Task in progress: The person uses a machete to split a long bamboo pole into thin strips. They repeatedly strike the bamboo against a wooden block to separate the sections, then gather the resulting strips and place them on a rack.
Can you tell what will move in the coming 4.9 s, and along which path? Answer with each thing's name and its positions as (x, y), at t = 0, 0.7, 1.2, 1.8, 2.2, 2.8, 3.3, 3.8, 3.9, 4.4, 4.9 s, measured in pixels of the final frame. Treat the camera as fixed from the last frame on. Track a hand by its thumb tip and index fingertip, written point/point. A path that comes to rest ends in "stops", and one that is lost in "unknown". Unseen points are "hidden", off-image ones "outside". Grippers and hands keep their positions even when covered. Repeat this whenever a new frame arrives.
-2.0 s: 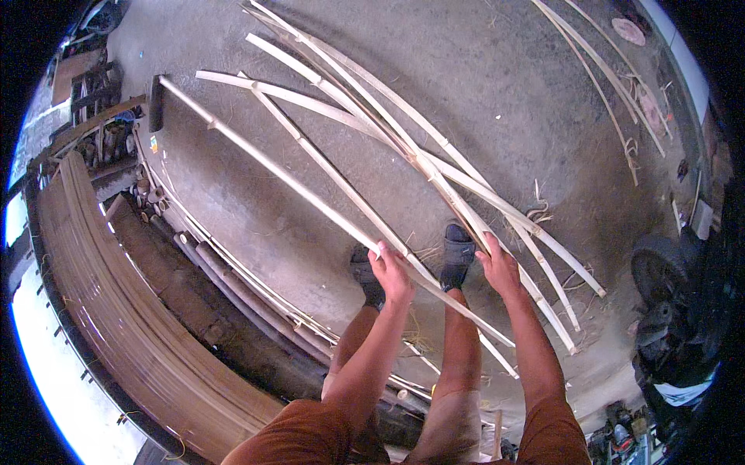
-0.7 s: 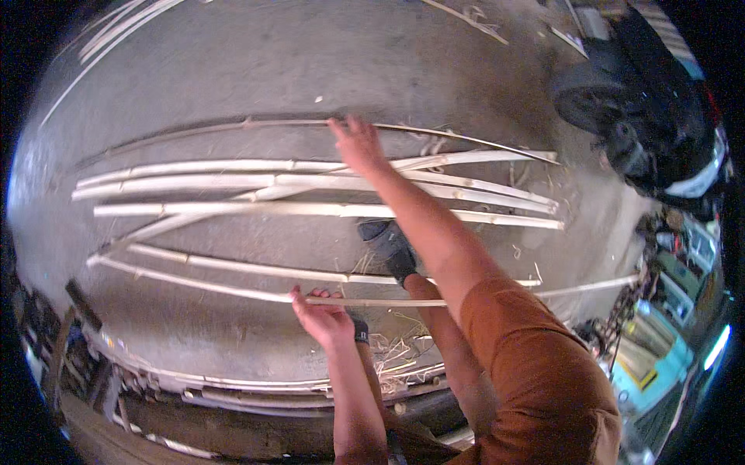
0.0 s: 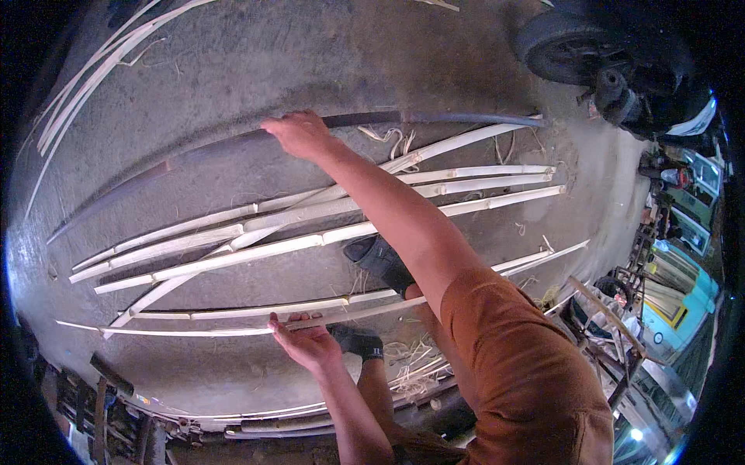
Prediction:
pale bamboo strip: (305, 324) (302, 317) (303, 315) (301, 314) (287, 320) (233, 336) (259, 322) stops
curved dark-backed bamboo strip: (297, 126) (290, 115) (307, 142) (307, 142) (307, 142) (307, 142) (217, 171) (218, 200) (222, 190) (224, 171) (224, 171)
curved dark-backed bamboo strip: (285, 201) (285, 201) (285, 201) (285, 201) (285, 201) (285, 201) (285, 201) (285, 201) (285, 201) (285, 201) (260, 205)
wide pale bamboo strip: (297, 214) (297, 214) (297, 214) (309, 219) (292, 253) (237, 262) (207, 284) stops
dark-backed bamboo strip: (317, 239) (317, 239) (317, 239) (317, 239) (305, 261) (223, 293) stops
left hand: (269, 326)/(274, 312) (273, 315)/(280, 305) (278, 313)/(284, 306) (277, 311)/(282, 302) (279, 315)/(288, 307) (274, 323)/(284, 318) (288, 313)/(302, 312) stops
right hand: (275, 133)/(266, 128) (277, 131)/(265, 126) (327, 180)/(324, 161) (348, 201)/(359, 179) (362, 234)/(377, 218) (386, 247)/(380, 218) (329, 148)/(331, 136) (358, 169)/(359, 161) (348, 159)/(350, 151) (334, 177)/(333, 160) (348, 197)/(346, 186)

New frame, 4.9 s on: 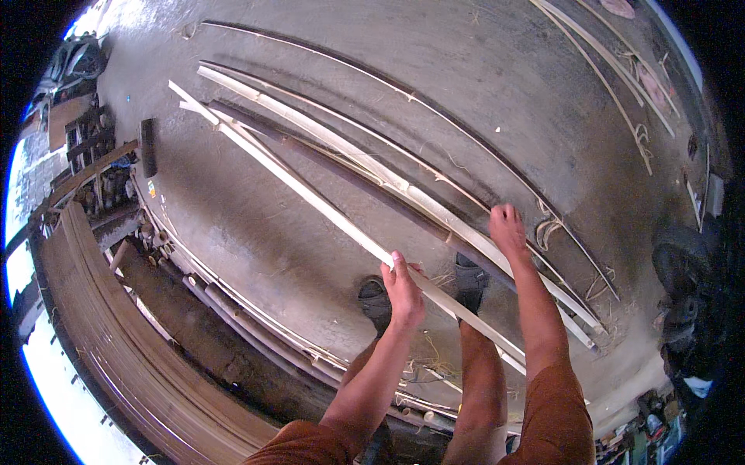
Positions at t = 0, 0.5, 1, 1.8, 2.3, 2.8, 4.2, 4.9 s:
pale bamboo strip: (361, 238) (352, 232) (353, 233) (408, 268) (372, 251) (383, 232) (185, 178) hidden
curved dark-backed bamboo strip: (448, 120) (448, 120) (448, 120) (448, 120) (479, 126) (392, 185) (93, 301) hidden
curved dark-backed bamboo strip: (419, 159) (420, 155) (429, 141) (479, 174) (431, 164) (431, 164) (147, 163) hidden
wide pale bamboo strip: (398, 183) (398, 183) (398, 183) (398, 183) (398, 183) (398, 183) (80, 354) hidden
dark-backed bamboo strip: (378, 195) (378, 195) (378, 195) (378, 195) (378, 195) (378, 195) (102, 424) hidden
left hand: (397, 253)/(400, 258) (392, 252)/(398, 259) (391, 251)/(395, 255) (393, 241)/(391, 245) (383, 251)/(387, 252) (405, 233)/(410, 240) outside/(408, 444) unknown
right hand: (490, 217)/(496, 210) (488, 208)/(491, 198) (485, 177)/(486, 174) (477, 168)/(483, 170) (518, 164)/(527, 162) (465, 250)/(483, 222) outside unknown

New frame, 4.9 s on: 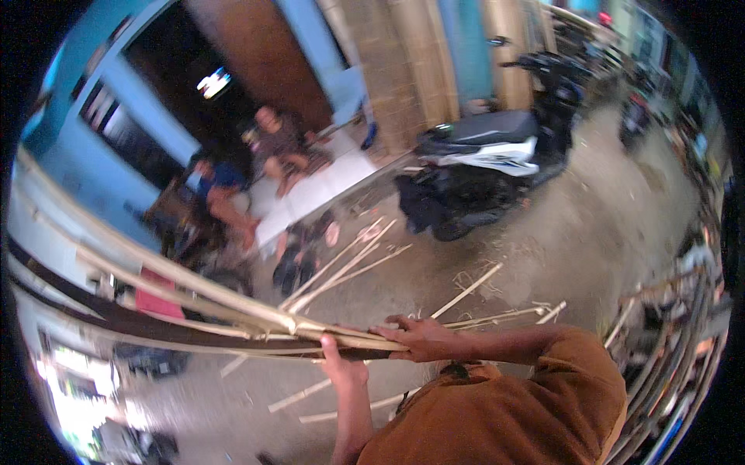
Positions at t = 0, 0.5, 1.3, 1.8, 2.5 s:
pale bamboo strip: (262, 316) (432, 126) (590, 90) (635, 76) (632, 56)
dark-backed bamboo strip: (221, 341) (320, 168) (527, 72) (599, 55) (603, 35)
left hand: (325, 337)/(333, 324) (470, 198)/(448, 187) (607, 121)/(590, 99) (660, 108)/(649, 85) (654, 34)/(636, 8)
right hand: (395, 363)/(376, 328) (473, 258)/(491, 209) (588, 153)/(609, 134) (639, 130)/(651, 113) (638, 91)/(646, 81)

